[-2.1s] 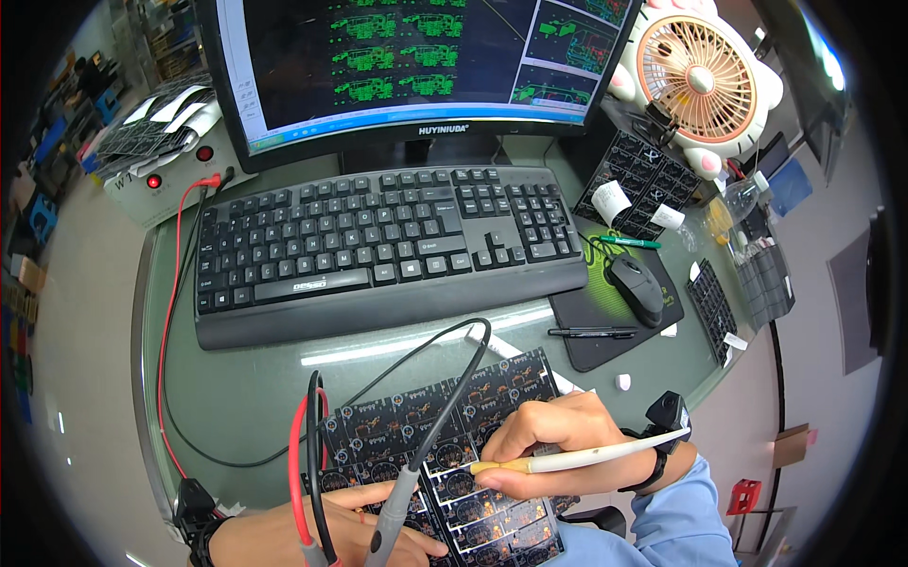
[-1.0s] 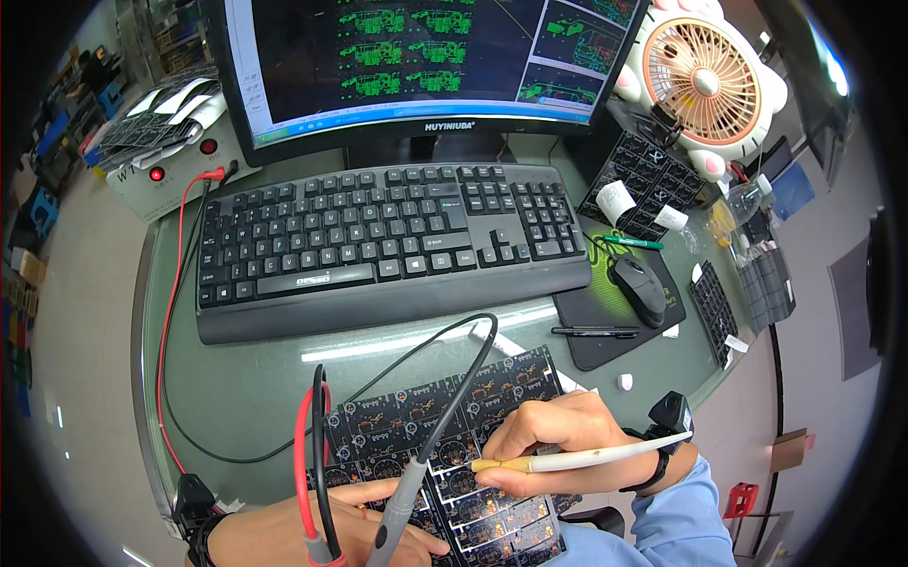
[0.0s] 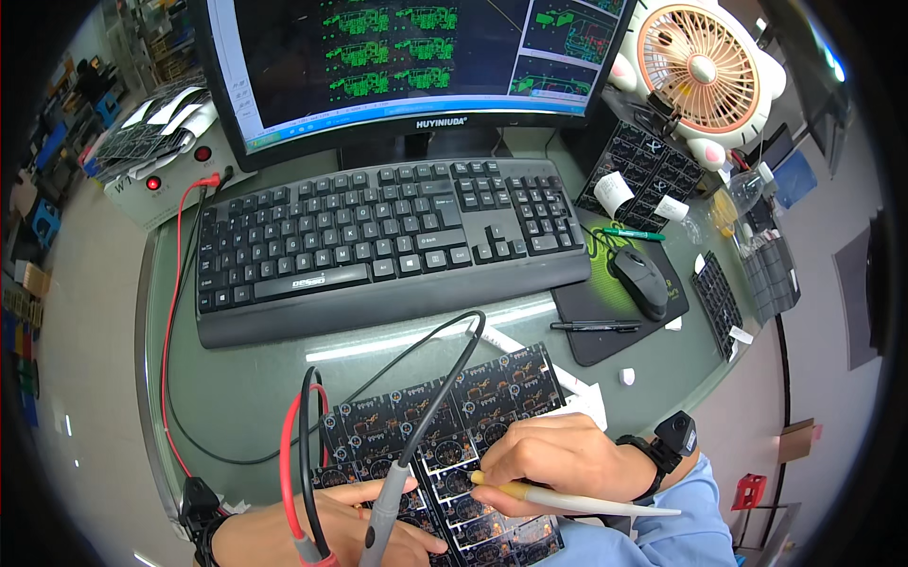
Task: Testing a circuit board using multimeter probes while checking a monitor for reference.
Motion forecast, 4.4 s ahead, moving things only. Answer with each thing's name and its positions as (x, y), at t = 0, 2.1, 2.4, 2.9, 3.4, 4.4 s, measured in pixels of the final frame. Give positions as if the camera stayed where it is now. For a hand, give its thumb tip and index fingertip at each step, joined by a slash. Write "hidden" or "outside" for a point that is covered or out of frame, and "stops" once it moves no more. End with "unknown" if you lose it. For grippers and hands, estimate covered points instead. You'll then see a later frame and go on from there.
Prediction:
red multimeter probe: (321, 561) (178, 500) (199, 461) (156, 419) (316, 491) (298, 398)
grey multimeter probe: (384, 516) (181, 449) (211, 418) (145, 372) (320, 447) (288, 353)
white craft knife with yellow tip: (570, 503) (643, 359) (555, 293) (669, 351) (710, 392) (720, 338)
black circuit board panel: (445, 464) (442, 479) (425, 479) (371, 422) (671, 206) (711, 294)
left hand: outside (233, 525)/(323, 529) (239, 484)/(297, 500) (155, 417)/(235, 445) (406, 471)/(482, 395) (332, 357)/(367, 404)
right hand: (478, 496)/(506, 481) (571, 337)/(555, 328) (529, 271)/(532, 267) (644, 306)/(635, 299) (720, 350)/(677, 296) (708, 329)/(719, 327)

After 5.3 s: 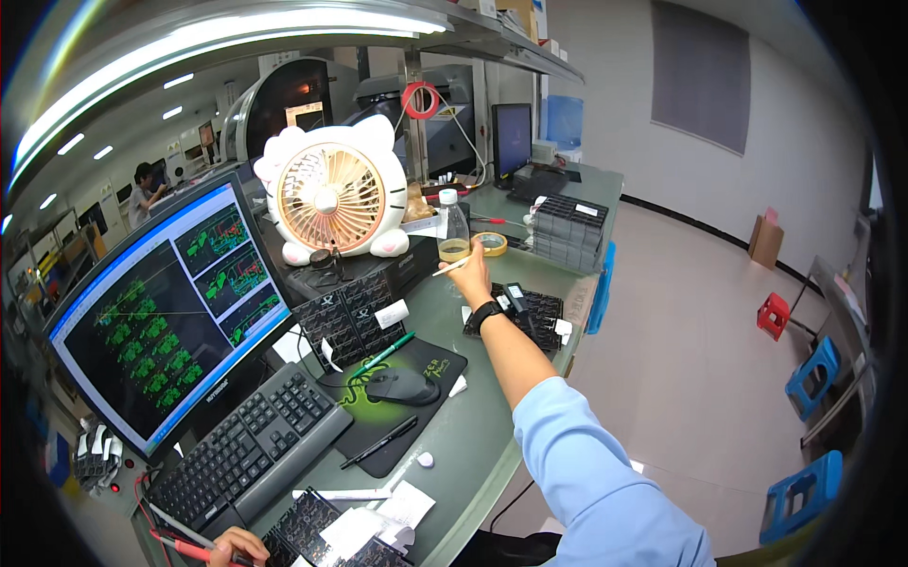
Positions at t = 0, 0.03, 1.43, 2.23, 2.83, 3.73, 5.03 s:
red multimeter probe: (199, 553) (198, 553) hidden (217, 551) (222, 544) (225, 550) outside
grey multimeter probe: (189, 533) (188, 532) hidden (197, 531) (199, 523) (210, 524) (226, 539)
white craft knife with yellow tip: (454, 265) (454, 265) (494, 229) (495, 227) (354, 427) (367, 435) (338, 407)
clear plastic bottle with white cap: (453, 238) (453, 238) (492, 206) (473, 213) stops
left hand: (230, 538)/(255, 555) (231, 539)/(255, 557) (211, 548)/outside (217, 530)/(260, 549) (226, 525)/(256, 543) (235, 531)/(254, 552) outside/(272, 559)
right hand: (439, 266)/(477, 237) (439, 266)/(475, 238) (480, 231)/(500, 215) (477, 213)/(486, 203) (311, 421)/(307, 414) (326, 429)/(325, 425) (308, 402)/(309, 400)

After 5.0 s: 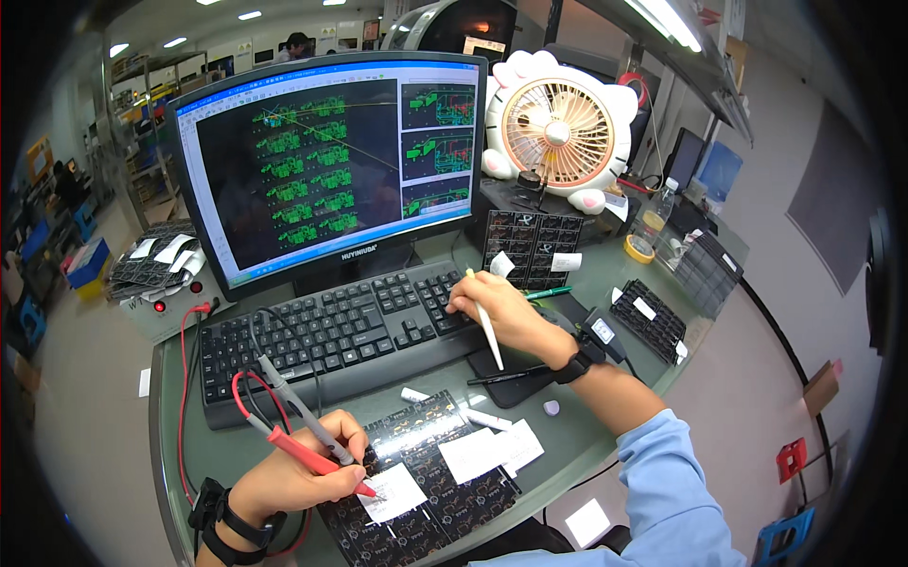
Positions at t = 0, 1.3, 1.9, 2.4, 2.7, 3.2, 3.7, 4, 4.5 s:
red multimeter probe: (318, 462) (327, 458) (230, 409) (247, 413) (266, 457) (288, 532) (265, 514) stops
grey multimeter probe: (308, 418) (317, 414) (206, 388) (224, 391) (228, 429) (261, 498) (247, 485) stops
white craft knife with yellow tip: (487, 323) (486, 310) (448, 398) (436, 396) (443, 396) (454, 388) (461, 398) stops
left hand: (367, 473)/(356, 459) (371, 469)/(364, 453) (245, 382)/(266, 397) (258, 391)/(283, 398) (257, 427)/(312, 423) (324, 527)/(367, 503) (281, 509)/(345, 520) (286, 507)/(348, 522) (278, 501)/(344, 521)
right hand: (458, 305)/(459, 303) (459, 286)/(464, 289) (421, 423)/(414, 386) (414, 429)/(405, 399) (414, 423)/(404, 395) (422, 421)/(408, 390) (427, 428)/(416, 400) stops

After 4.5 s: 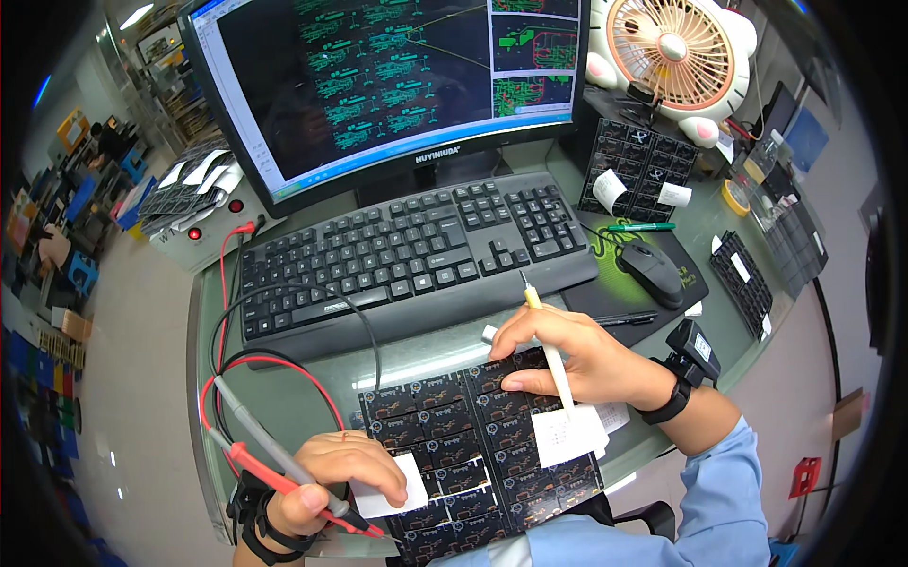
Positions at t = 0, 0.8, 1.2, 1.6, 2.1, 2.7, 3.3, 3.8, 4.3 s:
red multimeter probe: (301, 495) (302, 495) (302, 495) (302, 496) (303, 486) (249, 429) (227, 411) (205, 392) (347, 413)
grey multimeter probe: (281, 455) (281, 457) (281, 457) (281, 458) (255, 428) (231, 396) (212, 381) (192, 366) (332, 373)
white craft knife with yellow tip: (550, 353) (555, 357) (554, 356) (553, 359) (536, 321) (428, 345) (516, 367) (535, 390) (547, 384)
black circuit board panel with two white labels: (481, 456) (482, 455) (481, 456) (481, 457) (477, 458) (336, 423) (315, 448) (468, 483) (475, 468)
left hand: (317, 489)/(396, 497) (324, 492)/(398, 498) (324, 490)/(399, 501) (322, 490)/(399, 499) (320, 479)/(392, 496) (222, 374)/(252, 431) (241, 373)/(298, 346) (198, 345)/(224, 364) (415, 411)/(409, 388)
right hand: (509, 391)/(503, 354) (510, 393)/(504, 359) (509, 393)/(503, 359) (509, 394)/(504, 357) (461, 310)/(456, 303) (358, 363)/(336, 347) (404, 376)/(408, 363) (486, 416)/(479, 384) (500, 405)/(507, 370)

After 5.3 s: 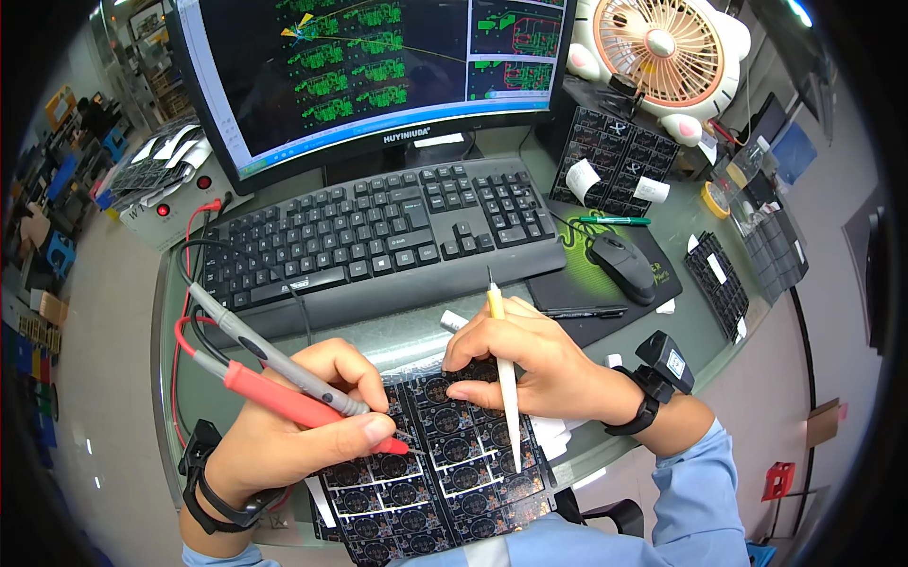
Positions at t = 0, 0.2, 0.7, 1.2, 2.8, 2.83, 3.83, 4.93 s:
red multimeter probe: (312, 412) (324, 410) (333, 419) (338, 422) (346, 425) (347, 427) (361, 423) (349, 426)
grey multimeter probe: (282, 366) (294, 367) (305, 377) (313, 381) (316, 376) (317, 377) (336, 371) (578, 334)
white craft knife with yellow tip: (506, 377) (506, 375) (505, 377) (647, 291) (636, 286) (636, 284) (653, 292) (600, 350)
left hand: (393, 423)/(379, 402) (401, 430)/(386, 409) (399, 438)/(391, 410) (396, 443)/(395, 414) (402, 441)/(385, 411) (403, 442)/(387, 412) (411, 437)/(398, 409) (403, 443)/(394, 394)
right hand: (458, 397)/(463, 364) (456, 395)/(461, 366) (456, 395)/(462, 362) (617, 251)/(609, 244) (615, 277)/(625, 243) (615, 278)/(625, 244) (632, 256)/(638, 239) (531, 373)/(535, 358)

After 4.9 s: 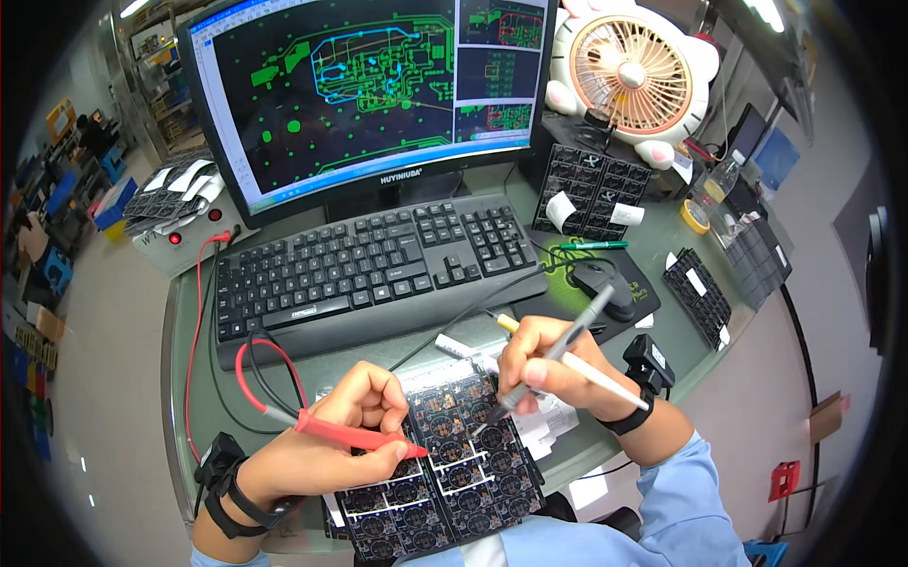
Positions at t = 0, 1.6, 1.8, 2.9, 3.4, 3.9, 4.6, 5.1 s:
grey multimeter probe: (556, 352) hidden (547, 419) (547, 422) (551, 424) (550, 422) (549, 408) (548, 400)
white craft knife with yellow tip: (576, 364) hidden (549, 428) (547, 430) (551, 434) (549, 432) (545, 426) (543, 419)
left hand: (407, 451)/(398, 409) (407, 461)/(393, 422) (405, 462)/(395, 424) (411, 462)/(389, 422) (408, 469)/(395, 430) (408, 472)/(392, 431) (413, 459)/(402, 429) (408, 461)/(389, 424)

